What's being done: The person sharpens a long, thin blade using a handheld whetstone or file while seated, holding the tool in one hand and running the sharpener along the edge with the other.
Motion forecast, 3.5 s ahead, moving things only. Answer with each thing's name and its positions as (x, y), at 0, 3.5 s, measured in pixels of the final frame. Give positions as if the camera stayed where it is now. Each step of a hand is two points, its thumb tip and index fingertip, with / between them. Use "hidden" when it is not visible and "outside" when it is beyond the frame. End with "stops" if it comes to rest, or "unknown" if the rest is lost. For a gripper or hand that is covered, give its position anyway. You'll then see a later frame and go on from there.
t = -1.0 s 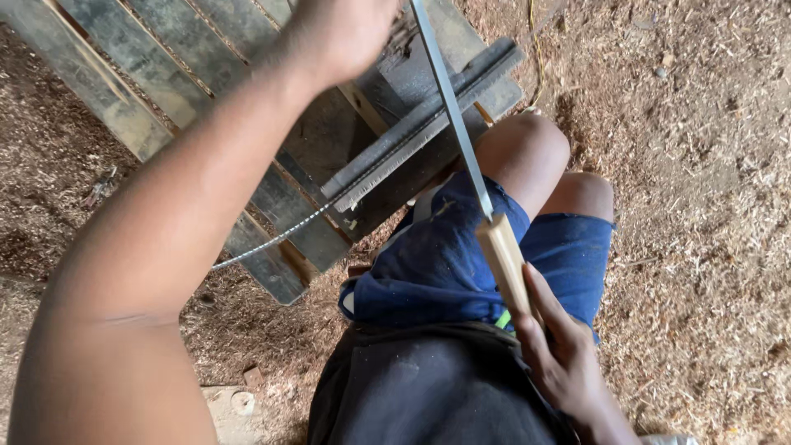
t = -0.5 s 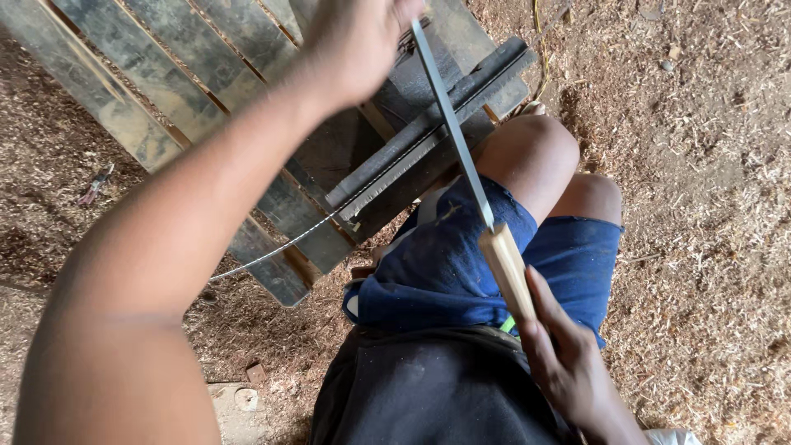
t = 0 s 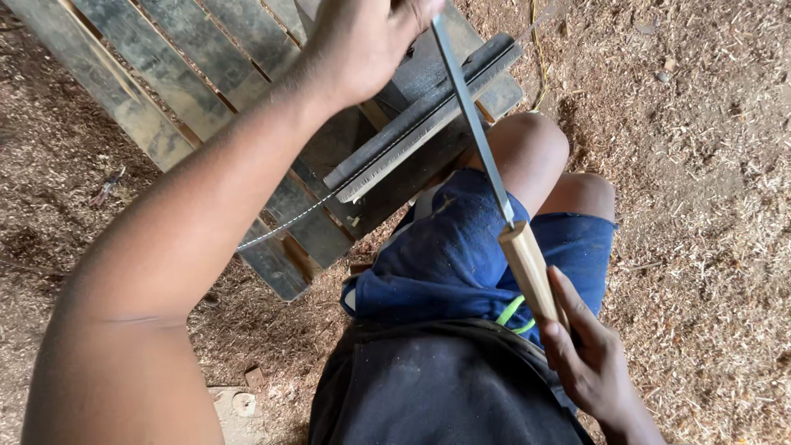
metal file with wooden handle: (506, 210) (462, 158)
right hand: (546, 322)/(555, 273) (503, 270)/(511, 226)

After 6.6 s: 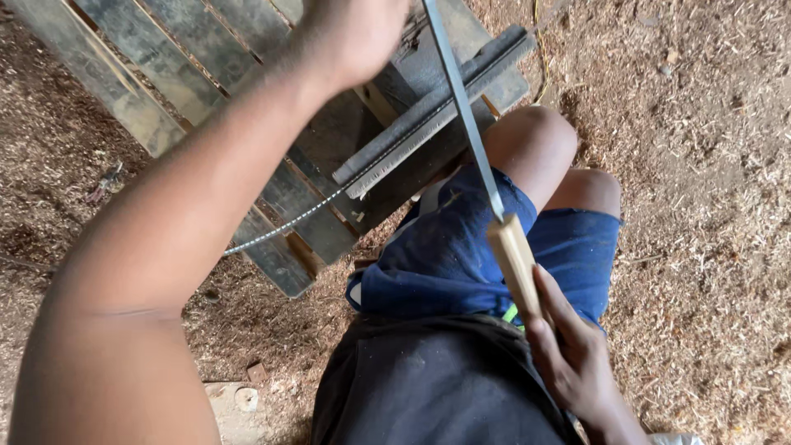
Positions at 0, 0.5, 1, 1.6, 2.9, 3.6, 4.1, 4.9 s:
metal file with wooden handle: (496, 204) (492, 229) (534, 174) (601, 152) (712, 169) (666, 178) (672, 183) (663, 182)
long thin band saw blade: (386, 153) (386, 153) (386, 153) (386, 153) (386, 153) (368, 169) (361, 159) (364, 157)
right hand: (531, 323)/(538, 273) (529, 337)/(536, 289) (535, 308)/(575, 244) (644, 212)/(650, 177) (644, 258)/(644, 238) (611, 247)/(602, 235) (615, 248)/(606, 238) (609, 247)/(598, 238)

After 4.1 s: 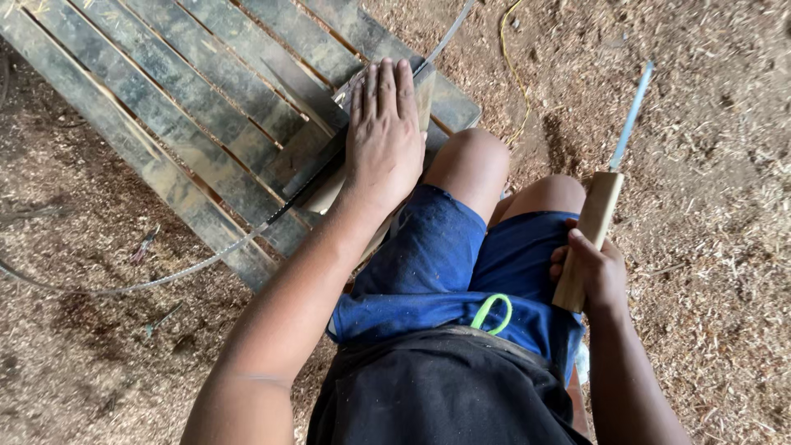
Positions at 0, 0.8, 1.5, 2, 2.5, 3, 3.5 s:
metal file with wooden handle: (614, 163) (605, 163) (609, 163) (544, 205) (448, 246) (447, 253) (459, 263)
long thin band saw blade: (319, 176) (321, 173) (330, 166) stops
left hand: (423, 123)/(397, 56) (428, 127)/(407, 67) (430, 130)/(430, 81) (436, 177)/(437, 133) (336, 96)/(338, 87) (351, 112)/(350, 113) (355, 111)/(350, 110)
right hand: (575, 232)/(569, 226) (569, 232)/(562, 228) (572, 239)/(569, 229) (536, 335)/(547, 296) (526, 361)/(523, 309) (517, 368)/(515, 316) (552, 399)/(550, 354)

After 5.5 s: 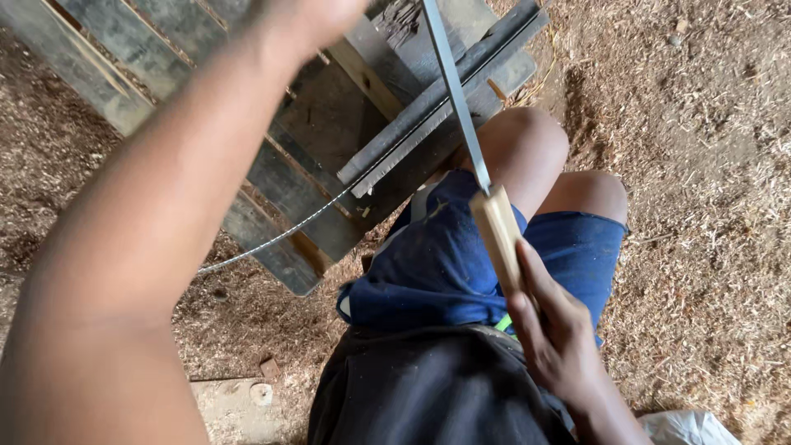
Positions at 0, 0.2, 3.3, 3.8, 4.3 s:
metal file with wooden handle: (482, 177) (510, 240) (511, 203) (482, 176) (520, 237)
right hand: (517, 293)/(528, 244) (548, 352)/(556, 301) (578, 345)/(580, 296) (548, 313)/(552, 268) (589, 369)/(596, 321)

